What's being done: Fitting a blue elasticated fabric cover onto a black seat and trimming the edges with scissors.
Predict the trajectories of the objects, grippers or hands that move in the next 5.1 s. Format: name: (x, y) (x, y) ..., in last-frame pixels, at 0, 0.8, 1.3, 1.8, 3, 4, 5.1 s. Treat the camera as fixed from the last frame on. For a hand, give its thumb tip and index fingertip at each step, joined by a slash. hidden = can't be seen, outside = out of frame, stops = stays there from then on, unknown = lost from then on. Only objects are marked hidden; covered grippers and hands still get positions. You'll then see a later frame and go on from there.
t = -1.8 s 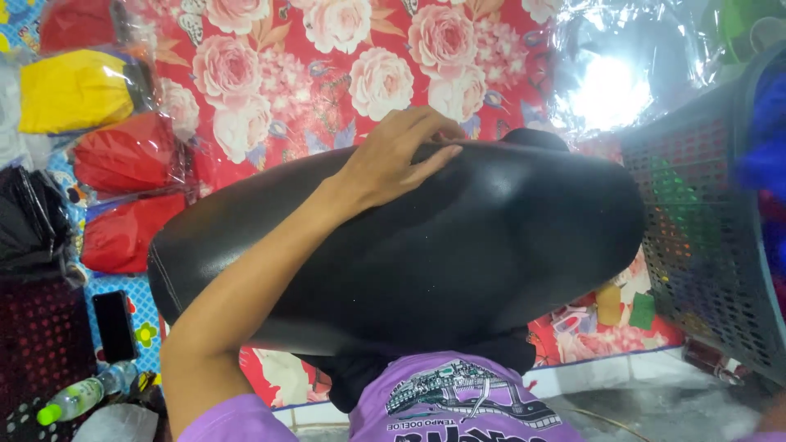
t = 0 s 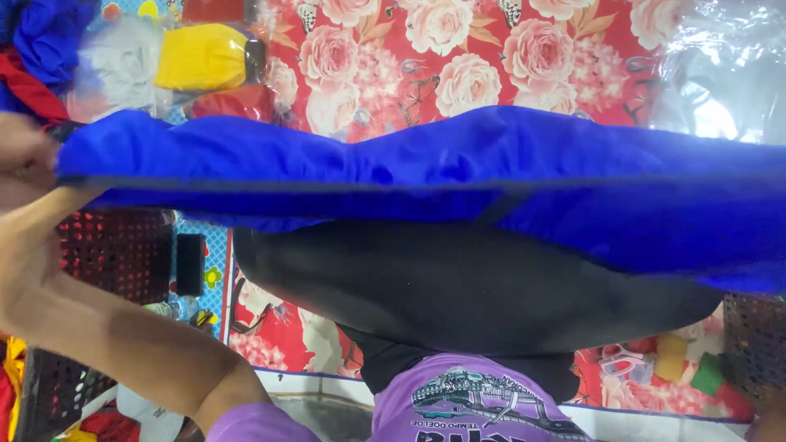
blue elasticated fabric seat cover: (430, 184) (475, 228) (474, 232) (465, 218) (469, 202) (472, 200) (462, 211)
left hand: (106, 174)/(55, 155) (355, 194)/(358, 162) (480, 203)/(483, 183) (482, 187)/(475, 164) (470, 176)/(471, 177) (482, 200)/(478, 195) (475, 200)/(481, 198)

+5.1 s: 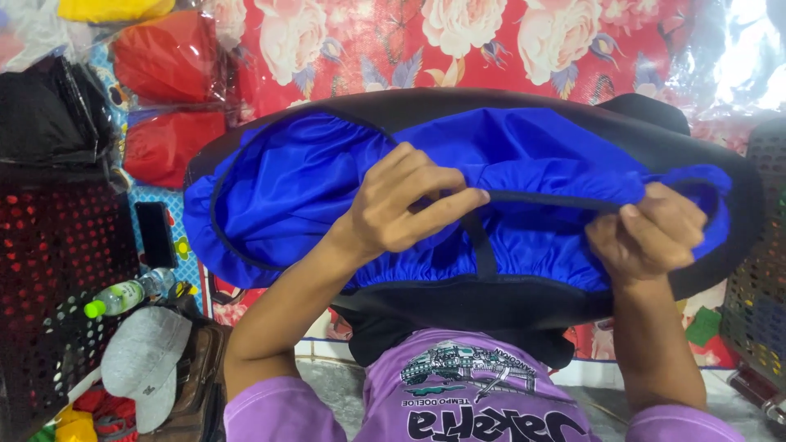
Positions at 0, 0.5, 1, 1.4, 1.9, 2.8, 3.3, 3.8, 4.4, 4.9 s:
blue elasticated fabric seat cover: (454, 190) (461, 187) (469, 198) (465, 198) (474, 194) (435, 193) (435, 188) (432, 185) (409, 176) (403, 172)
left hand: (470, 194)/(479, 191) (487, 198)/(486, 195) (477, 170)/(470, 171) (462, 159)/(455, 176) (454, 154)/(464, 146) (480, 298)/(435, 263) (451, 225)/(456, 231) (426, 204)/(428, 218) (466, 207)/(467, 193) (442, 186)/(437, 204)
right hand: (621, 201)/(631, 223) (610, 199)/(624, 224) (585, 184)/(588, 198) (595, 170)/(600, 194) (600, 177)/(612, 175) (587, 244)/(598, 255) (614, 235)/(600, 242) (692, 219)/(675, 227) (573, 214)/(568, 202) (613, 195)/(603, 214)

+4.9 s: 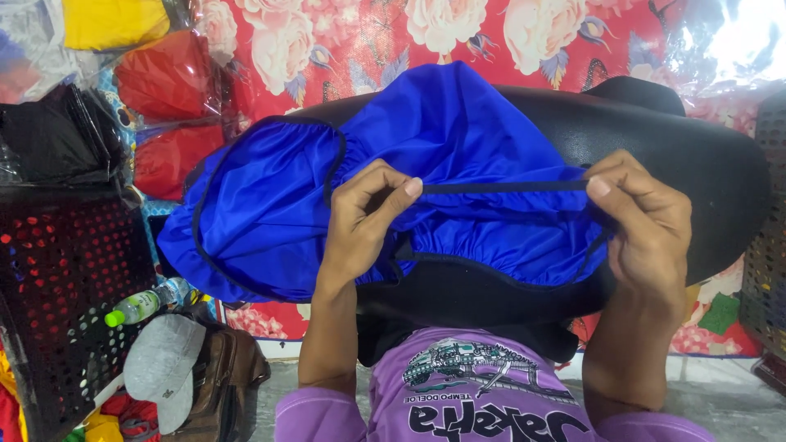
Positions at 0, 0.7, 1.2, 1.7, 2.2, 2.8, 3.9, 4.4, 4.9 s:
blue elasticated fabric seat cover: (381, 172) (397, 179) (404, 186) (407, 184) (389, 182) (387, 181) (381, 177) stops
left hand: (416, 184)/(415, 202) (406, 206)/(428, 210) (523, 253)/(545, 235) (430, 211)/(428, 228) (421, 214)/(418, 228) (424, 211)/(420, 226) (417, 188)/(419, 197) (431, 191)/(441, 194) (424, 184)/(436, 186)
right hand: (595, 182)/(586, 202) (608, 199)/(603, 228) (585, 233)/(592, 249) (630, 214)/(625, 236) (566, 218)/(567, 226) (544, 201)/(556, 205) (538, 224)/(531, 237) (549, 217)/(527, 240) (525, 258)/(528, 242)

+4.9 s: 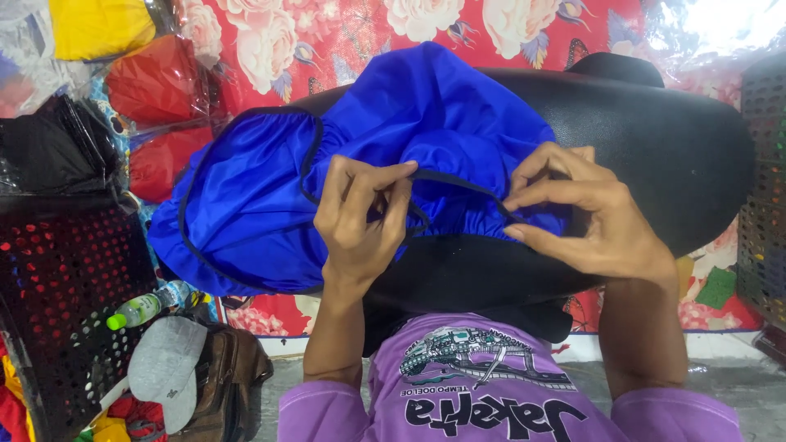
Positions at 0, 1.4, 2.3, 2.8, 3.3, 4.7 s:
left hand: (399, 164)/(409, 164) (406, 185)/(405, 180) (396, 190)/(398, 194) (375, 214)/(374, 229) (360, 220)/(351, 233) (471, 215)/(483, 204)
right hand: (503, 233)/(505, 216) (528, 182)/(540, 186) (531, 185)/(537, 196) (531, 205)/(521, 214) (521, 205)/(530, 211) (509, 214)/(512, 221)

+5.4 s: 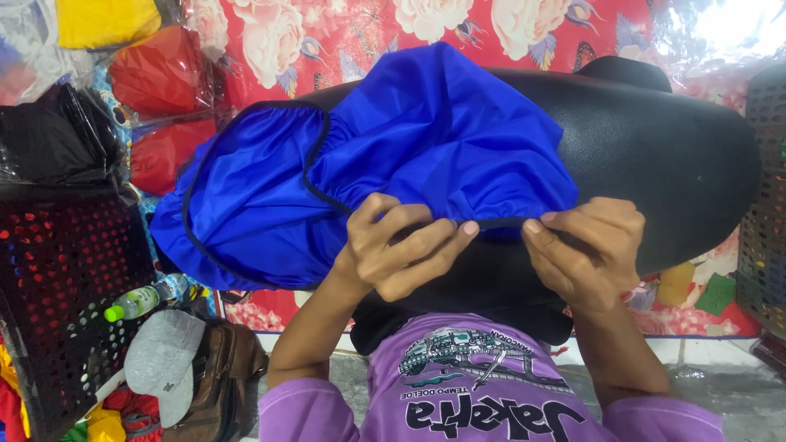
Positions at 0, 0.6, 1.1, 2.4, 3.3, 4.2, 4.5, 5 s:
blue elasticated fabric seat cover: (362, 162) (361, 163) (368, 165) (374, 168) (407, 154) (367, 162) (357, 169) (346, 168)
pink-handled scissors: (641, 293) (641, 293) (641, 293) hidden (630, 293) (732, 344) (631, 280) (574, 262)
left hand: (464, 234)/(476, 237) (458, 218)/(480, 214) (483, 209)/(504, 202) (496, 222)/(491, 203) (466, 214)/(455, 195) (496, 223)/(490, 201) (499, 234)/(496, 215) (498, 237)/(499, 215)
right hand: (539, 215)/(530, 224) (487, 231)/(498, 206) (498, 234)/(497, 209) (583, 228)/(621, 234) (613, 289)/(612, 306) (686, 349)/(702, 323) (585, 325)/(599, 290) (560, 327)/(587, 294)

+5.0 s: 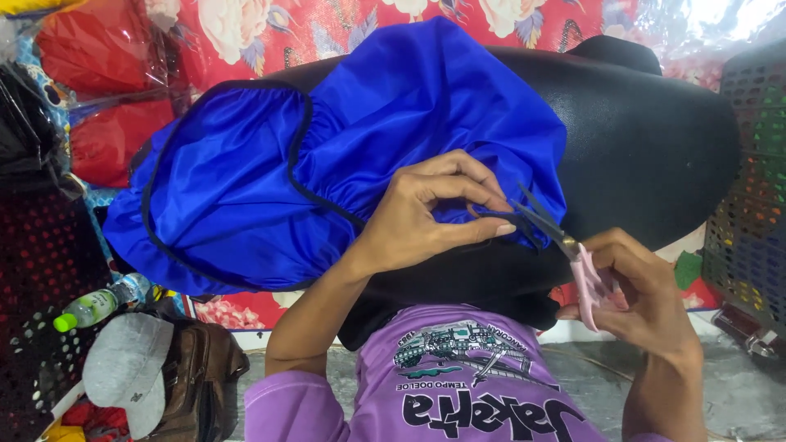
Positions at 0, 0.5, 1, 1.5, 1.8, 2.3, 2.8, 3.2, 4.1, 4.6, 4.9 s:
pink-handled scissors: (572, 250) (573, 254) (573, 252) (575, 256) (579, 256) (582, 257) (606, 250) (747, 280) (586, 268) stops
left hand: (508, 230)/(509, 207) (507, 230)/(505, 208) (506, 231)/(503, 208) (505, 231)/(502, 209) (504, 235)/(506, 215) (503, 239)/(502, 224) (503, 236)/(503, 220) (507, 246)/(510, 218) (507, 247)/(510, 229) stops
right hand: (558, 316)/(585, 282) (569, 307)/(594, 282) (580, 307)/(594, 280) (580, 313)/(599, 285) (594, 315)/(611, 287) (604, 313)/(616, 290) (613, 304)/(623, 283) (715, 266)/(732, 284) (606, 322)/(614, 304) stops

